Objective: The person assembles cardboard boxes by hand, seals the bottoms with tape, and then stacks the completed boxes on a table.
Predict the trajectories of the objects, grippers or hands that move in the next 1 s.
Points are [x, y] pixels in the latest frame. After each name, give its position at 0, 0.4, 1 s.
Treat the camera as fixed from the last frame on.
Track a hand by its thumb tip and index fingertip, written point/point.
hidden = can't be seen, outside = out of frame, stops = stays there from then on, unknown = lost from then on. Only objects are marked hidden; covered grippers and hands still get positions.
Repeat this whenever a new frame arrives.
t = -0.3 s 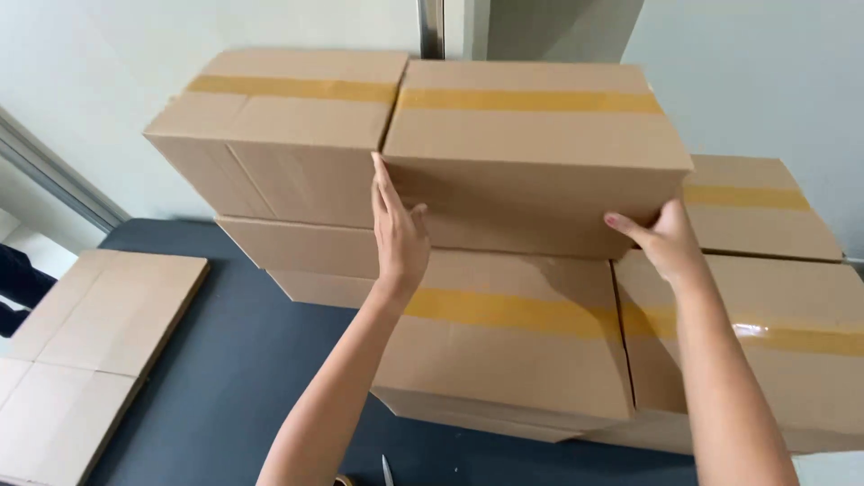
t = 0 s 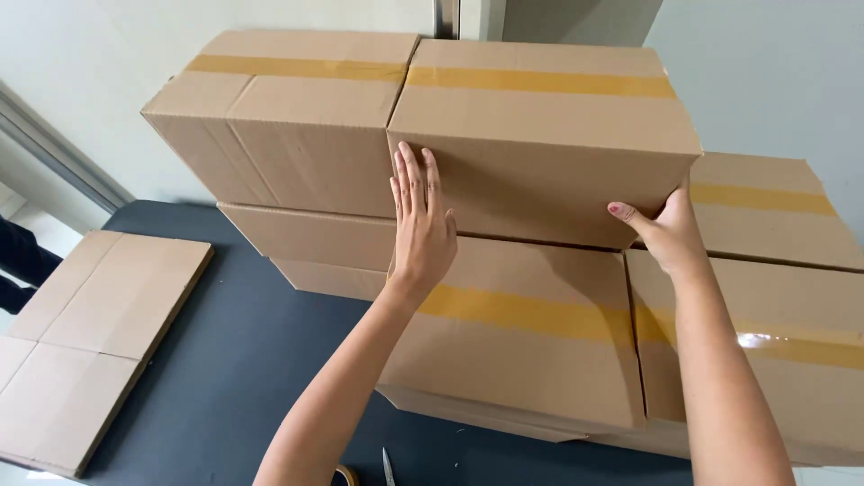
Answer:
cardboard box sealed with yellow tape: [543, 140] [537, 142] [494, 176]
left hand: [447, 214]/[428, 152] [426, 227]/[416, 163] [266, 390]/[253, 368]
right hand: [603, 202]/[662, 151] [604, 203]/[645, 167] [550, 331]/[570, 286]

